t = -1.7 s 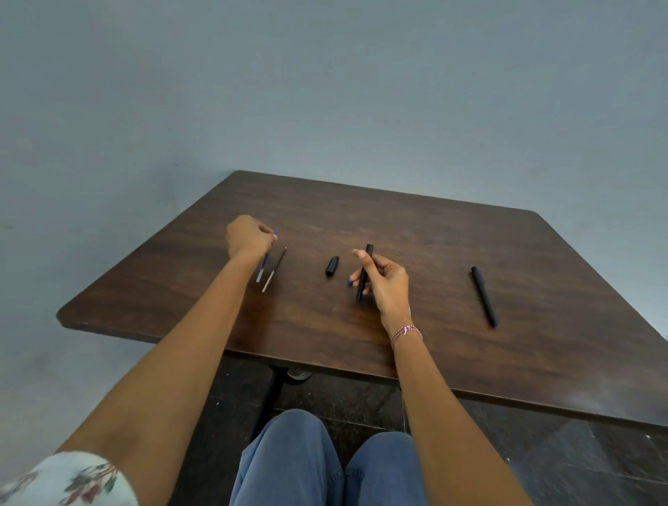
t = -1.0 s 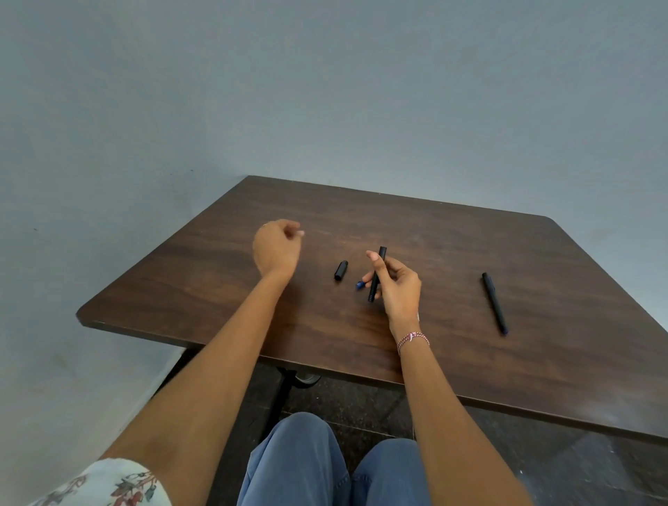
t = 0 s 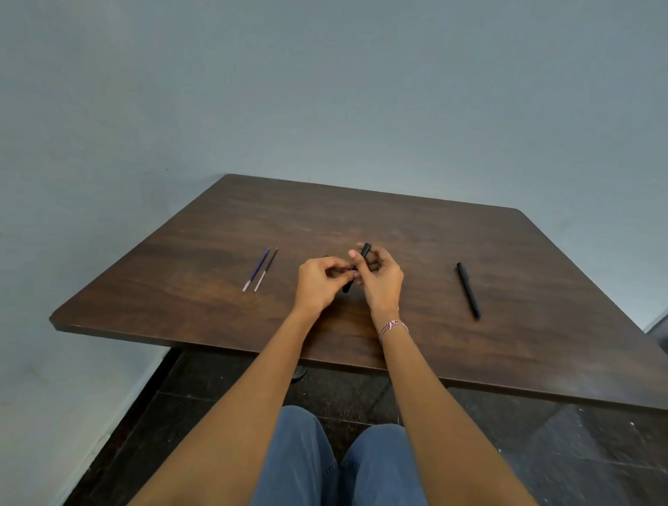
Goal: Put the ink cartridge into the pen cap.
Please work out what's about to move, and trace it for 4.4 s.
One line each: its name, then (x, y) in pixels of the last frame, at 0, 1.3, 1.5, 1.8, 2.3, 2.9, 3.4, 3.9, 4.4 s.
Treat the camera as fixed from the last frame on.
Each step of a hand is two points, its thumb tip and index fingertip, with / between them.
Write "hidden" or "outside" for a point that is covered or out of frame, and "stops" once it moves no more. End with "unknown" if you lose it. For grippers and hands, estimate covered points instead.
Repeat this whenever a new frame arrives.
black pen barrel: (356, 268) (360, 277) (362, 278) (365, 283) (368, 286) (366, 281) (364, 278) (363, 274) (321, 246)
blue ink cartridge: hidden (390, 278) (402, 265) (418, 257) (424, 256) (401, 257) (389, 257) (388, 253) (321, 213)
left hand: (355, 276)/(353, 265) (363, 282)/(358, 274) (363, 286)/(359, 278) (366, 291)/(363, 284) (367, 294)/(366, 288) (367, 290)/(364, 281) (365, 286)/(362, 276) (362, 280)/(361, 271) (323, 249)/(317, 244)
right hand: (352, 253)/(358, 248) (387, 273)/(388, 273) (400, 264)/(397, 266) (412, 260)/(411, 258) (417, 259)/(420, 255) (408, 250)/(394, 254) (386, 257)/(377, 255) (393, 252)/(386, 250) (385, 258)/(378, 252)

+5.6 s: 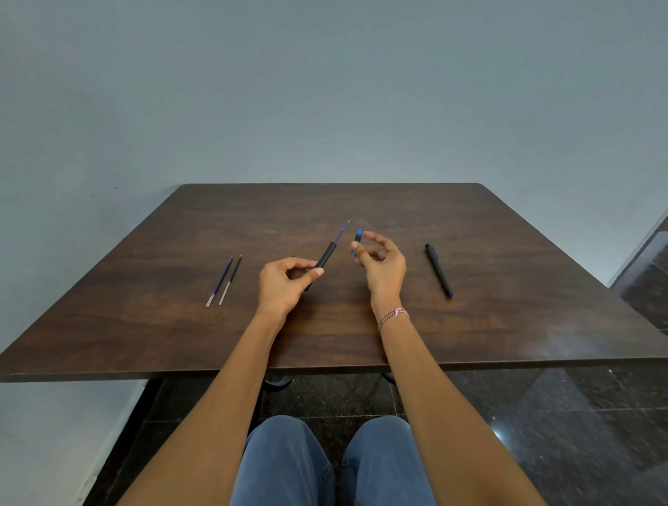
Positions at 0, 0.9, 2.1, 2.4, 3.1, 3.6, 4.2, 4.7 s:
black pen barrel: (320, 265) (331, 276) stops
blue ink cartridge: (338, 238) (356, 255) hidden hidden hidden hidden hidden hidden
blue and black pen tip section: (357, 241) (387, 234) (355, 245) (354, 244) (355, 246) (352, 241) (354, 244) (358, 244)
left hand: (322, 271)/(319, 264) (332, 283)/(329, 273) stops
right hand: (353, 244)/(365, 235) (383, 236)/(399, 229) (353, 239)/(362, 233) (353, 239)/(361, 232) (349, 241)/(359, 238) (357, 240)/(355, 225) (362, 234)/(351, 227) (355, 238)/(356, 236)

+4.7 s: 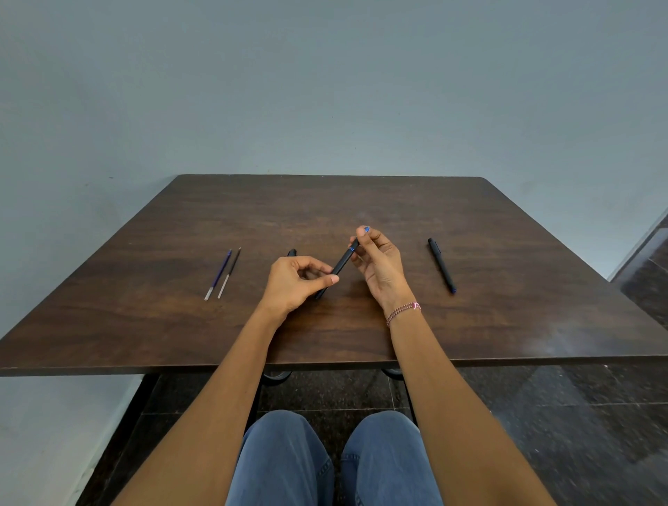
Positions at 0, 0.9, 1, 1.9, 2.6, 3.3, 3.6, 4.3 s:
right hand: (358, 231)/(358, 229) (351, 237)/(352, 224) (357, 232)/(351, 223) (356, 231)/(351, 223) (357, 234)/(354, 224) (353, 237)/(348, 220) (351, 239)/(356, 223) (350, 239)/(354, 224)

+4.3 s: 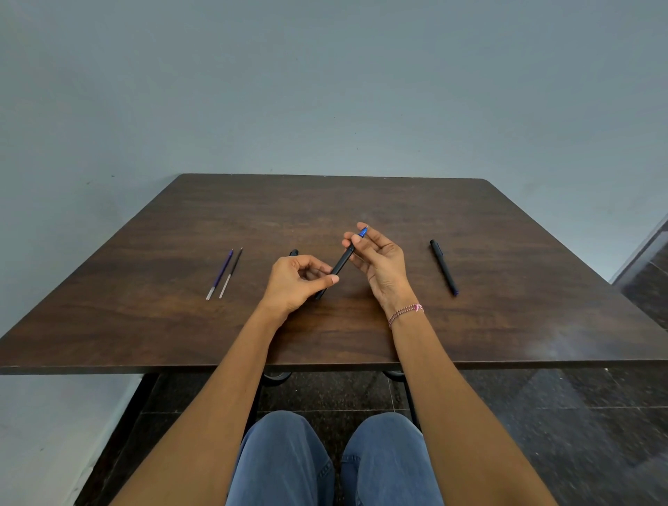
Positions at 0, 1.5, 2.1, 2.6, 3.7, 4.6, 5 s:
black pen barrel: (333, 274) (279, 241) (292, 243) (314, 256) (333, 273) (330, 266) (339, 254)
blue and black pen tip section: (358, 239) (268, 203) (288, 203) (323, 216) (358, 243) hidden hidden
black pen cap with blue clip: (293, 254) (295, 257) (311, 258) (345, 239) (371, 231) (359, 230) (374, 230)
left hand: (338, 279)/(331, 272) (283, 243)/(276, 241) (294, 246)/(288, 243) (318, 258)/(313, 254) (335, 279)/(331, 274) (330, 270)/(329, 262) (328, 268)/(327, 256)
right hand: (352, 240)/(357, 225) (292, 268)/(295, 259) (309, 260)/(315, 256) (352, 235)/(359, 234) (369, 231)/(381, 223) (339, 240)/(367, 220) (354, 233)/(382, 222)

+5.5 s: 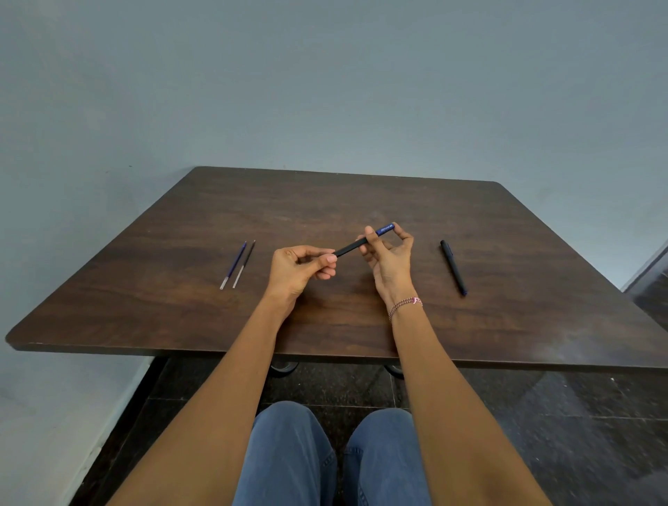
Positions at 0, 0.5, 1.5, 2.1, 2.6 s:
black pen barrel: (345, 250) (345, 254) (355, 267) (439, 265) (447, 272)
black pen cap with blue clip: (383, 231) (376, 235) (370, 236) (434, 234) (439, 245)
left hand: (334, 258)/(333, 252) (340, 262)/(337, 256) (355, 293)/(346, 278) (456, 295)/(439, 280) (467, 293)/(443, 281)
right hand: (365, 230)/(392, 224) (360, 236)/(385, 228) (389, 219)/(373, 231) (445, 208)/(429, 233) (444, 219)/(434, 246)

